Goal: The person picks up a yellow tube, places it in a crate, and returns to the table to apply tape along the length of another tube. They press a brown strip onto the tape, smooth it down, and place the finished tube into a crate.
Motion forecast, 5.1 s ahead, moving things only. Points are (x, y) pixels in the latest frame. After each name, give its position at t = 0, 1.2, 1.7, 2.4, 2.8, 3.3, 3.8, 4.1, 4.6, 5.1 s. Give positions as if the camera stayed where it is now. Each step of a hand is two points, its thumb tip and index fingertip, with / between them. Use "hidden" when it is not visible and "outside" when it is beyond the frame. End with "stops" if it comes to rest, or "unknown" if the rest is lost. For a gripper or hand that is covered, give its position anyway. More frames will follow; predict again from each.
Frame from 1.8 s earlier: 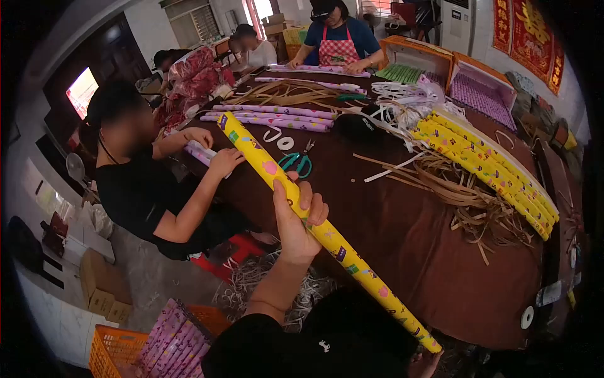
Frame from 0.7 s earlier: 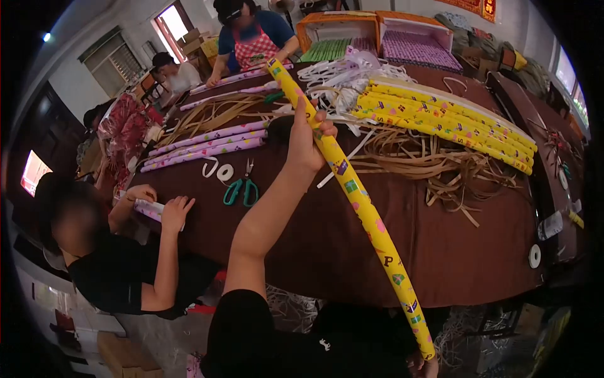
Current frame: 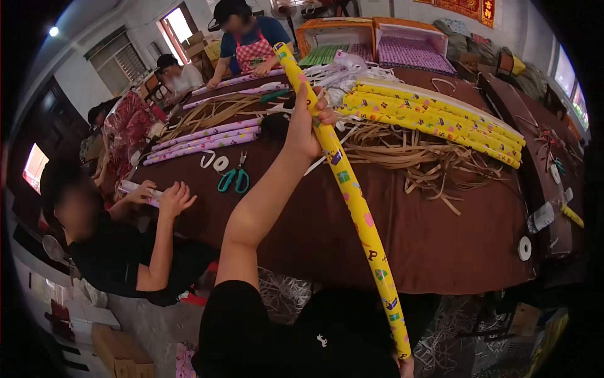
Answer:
yellow patterned tube: (357, 203) (344, 193) (419, 211) (389, 247) (393, 219) (308, 200) (512, 169) hidden outside outside
left hand: (301, 84)/(319, 89) (280, 99)/(303, 95) (337, 108)/(303, 101) (394, 227)/(401, 204) (363, 156)/(367, 143) (300, 207)/(314, 181) (374, 268)/(383, 244) (403, 298)/(417, 275) (394, 298)/(415, 278) (394, 298)/(416, 277)
right hand: (421, 340)/(413, 324) (420, 327)/(405, 306) (442, 345)/(436, 329) (450, 351)/(431, 328) (483, 303)/(451, 295) (373, 327)/(384, 290) (402, 341)/(420, 328) (421, 359)/(444, 362) (448, 369)/(445, 370) (435, 360)/(429, 366)

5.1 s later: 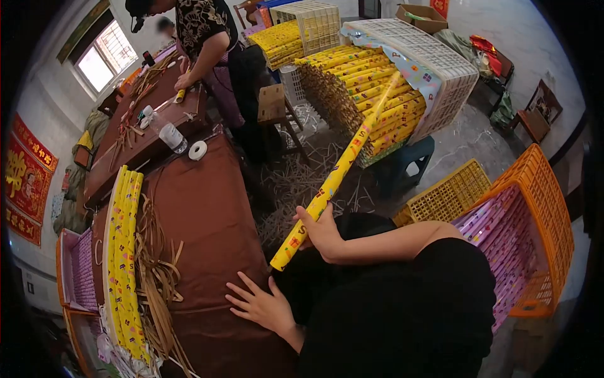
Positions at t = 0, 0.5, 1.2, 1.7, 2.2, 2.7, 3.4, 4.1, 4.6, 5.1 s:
yellow patterned tube: (349, 157) (364, 146) (342, 159) (342, 135) (358, 111) hidden hidden hidden hidden hidden
yellow patterned tube: hidden hidden hidden hidden hidden hidden hidden (132, 280) (129, 284) (121, 293)
right hand: (297, 209)/(310, 205) (317, 161)/(334, 166) (284, 187)/(298, 192) (306, 143)/(317, 151) (328, 117)/(335, 123) (362, 97)/(370, 93) (213, 134)/(207, 130) (136, 275)/(126, 282) (132, 272)/(125, 277) (123, 282)/(113, 287)

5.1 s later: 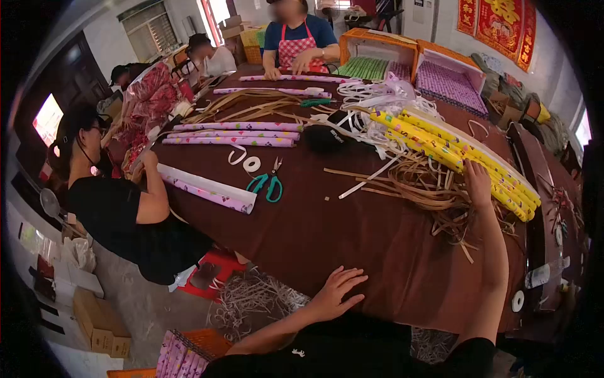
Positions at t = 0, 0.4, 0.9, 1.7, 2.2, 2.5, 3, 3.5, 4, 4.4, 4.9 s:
yellow patterned tube: (460, 163) (430, 197) (395, 232) (394, 266) (419, 295) (431, 296) (421, 290) (404, 292) (403, 290) (397, 276) (400, 283)
left hand: (363, 297)/(366, 276) (365, 283)/(372, 264) (408, 292)/(415, 268) (398, 339)/(407, 326) (360, 293)/(382, 277) (363, 284)/(374, 272) (361, 274)/(373, 263) (360, 284)/(369, 276) (366, 284)/(373, 274) (374, 275)/(380, 266) (374, 286)/(384, 270)
right hand: (468, 172)/(467, 158) (438, 202)/(426, 186) (374, 239)/(375, 210) (383, 272)/(387, 250) (390, 296)/(387, 283) (387, 294)/(388, 281) (451, 312)/(465, 298) (448, 308)/(461, 297) (450, 310)/(460, 299) (458, 301)/(465, 289) (449, 307)/(461, 289)

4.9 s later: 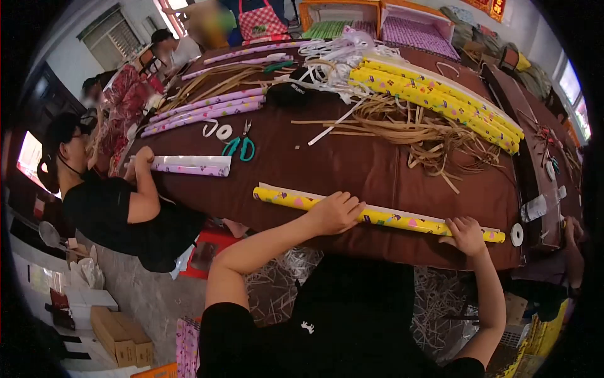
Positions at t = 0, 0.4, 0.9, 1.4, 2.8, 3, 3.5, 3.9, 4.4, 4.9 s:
yellow patterned tube: (383, 217) (396, 220) (415, 225) (413, 225) (388, 234) (396, 234) (402, 232) (395, 234) (396, 234) (396, 226)
white tape roll: (517, 235) (517, 235) (517, 235) (516, 233) (306, 204) (315, 208) (342, 171) (356, 162) stops
left hand: (356, 223)/(363, 204) (362, 227)/(366, 207) (360, 224)/(369, 207) (360, 223)/(371, 206) (376, 241)/(384, 226) (376, 241)/(385, 228) (374, 241)/(377, 228) (374, 242)/(382, 225) (373, 238)/(379, 221) (297, 208)/(288, 192)
right hand: (441, 240)/(450, 220) (440, 237)/(447, 221) (484, 219)/(493, 213) (514, 243)/(518, 235) (311, 194)/(307, 204) (321, 199)/(316, 207) (337, 183)/(343, 176) (399, 240)/(399, 218) (410, 247)/(412, 227) (424, 244)/(424, 226)

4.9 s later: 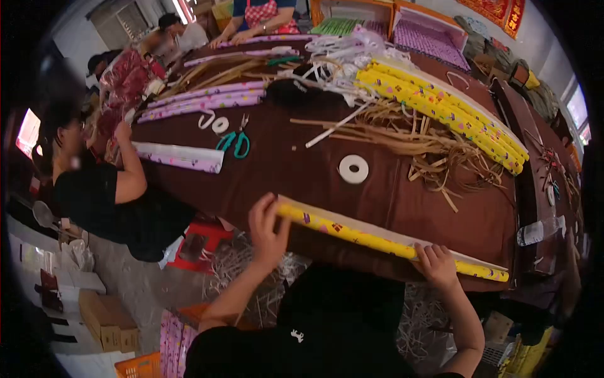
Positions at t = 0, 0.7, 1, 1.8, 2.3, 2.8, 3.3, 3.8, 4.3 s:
yellow patterned tube: (389, 244) (365, 231) (374, 234) (403, 243) (399, 242) (387, 239) stops
white tape roll: (354, 169) (354, 169) (354, 169) (354, 169) (354, 169) (354, 169) (353, 169) (297, 193) (296, 201)
left hand: (287, 216)/(279, 198) (265, 198)/(270, 189) (269, 199)/(250, 182) (324, 233)/(332, 217) (326, 234)/(334, 216) (328, 237)/(330, 218) (327, 238)/(331, 221) stops
right hand: (416, 262)/(418, 244) (410, 251)/(412, 230) (409, 250)/(409, 229) (402, 253)/(406, 233) (459, 262)/(473, 249) (440, 236)/(454, 214) (357, 184)/(358, 172) (307, 180)/(296, 188) (304, 190)/(298, 201)

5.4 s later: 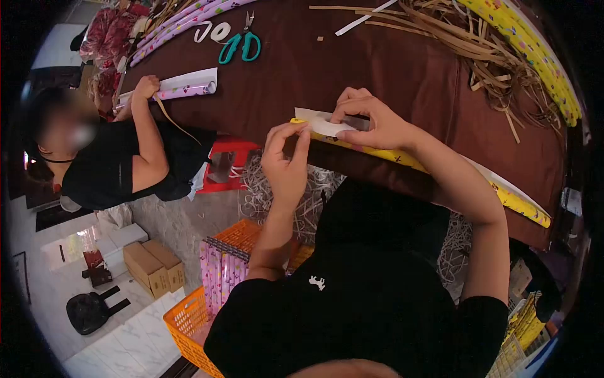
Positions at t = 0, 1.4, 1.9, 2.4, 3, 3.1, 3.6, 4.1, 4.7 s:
yellow patterned tube: (429, 164) (430, 166) (431, 166) (431, 164) (432, 164) (433, 163) (438, 164) (443, 164) (422, 157)
white tape roll: (332, 129) (353, 126) (350, 125) (347, 124) (343, 121) (344, 121) hidden hidden (464, 151)
left hand: (304, 131)/(302, 124) (301, 112)/(295, 98) (300, 111)/(294, 97) (300, 110)/(294, 99) (298, 110)/(294, 98) (299, 110)/(295, 99) (294, 105)/(283, 95) (328, 129)/(327, 119) (328, 131)/(328, 118)
right hand: (340, 141)/(337, 126) (347, 132)/(344, 123) (343, 129)/(343, 121) (340, 127)/(341, 120) (339, 125)/(354, 125) (341, 122)/(345, 120) (340, 125)/(356, 125) (339, 128)/(356, 123) (444, 141)/(462, 132)

